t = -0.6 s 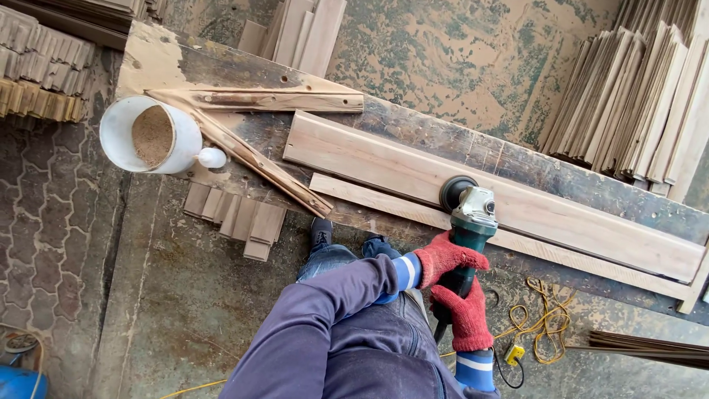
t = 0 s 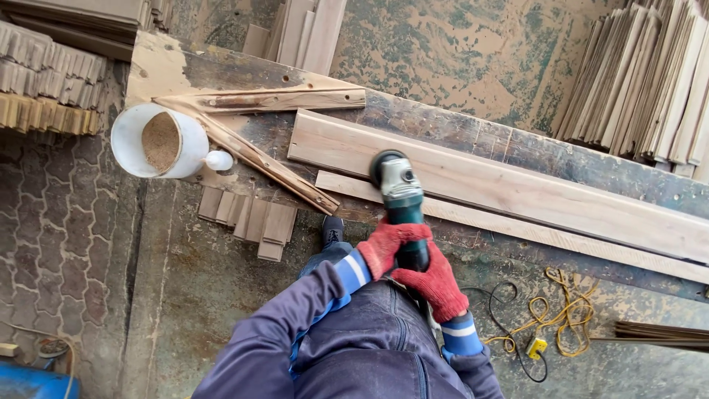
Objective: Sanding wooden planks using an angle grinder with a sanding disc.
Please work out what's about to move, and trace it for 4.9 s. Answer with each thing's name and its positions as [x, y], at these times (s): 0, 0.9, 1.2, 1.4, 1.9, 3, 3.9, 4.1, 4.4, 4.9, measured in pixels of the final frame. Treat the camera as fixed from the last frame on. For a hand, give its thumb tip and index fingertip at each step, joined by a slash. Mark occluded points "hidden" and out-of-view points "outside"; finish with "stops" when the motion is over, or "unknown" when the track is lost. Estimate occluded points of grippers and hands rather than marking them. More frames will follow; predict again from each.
teal and silver angle grinder: [404, 211] [477, 233] [407, 207] [384, 201] [515, 223] [411, 194] [541, 246] [510, 234] [440, 216] [369, 193]
left hand: [434, 233]/[421, 218] [492, 259]/[488, 247] [434, 238]/[429, 223] [422, 218]/[410, 210] [540, 251]/[524, 235] [451, 204]/[431, 198] [566, 273]/[555, 260] [533, 261]/[523, 249] [463, 242]/[460, 233] [404, 203]/[396, 199]
right hand: [388, 276]/[409, 251] [450, 292]/[460, 277] [393, 274]/[410, 248] [377, 269]/[398, 233] [480, 280]/[499, 267] [405, 258]/[421, 228] [514, 304]/[519, 285] [489, 297]/[495, 276] [432, 285]/[440, 258] [374, 262]/[389, 226]

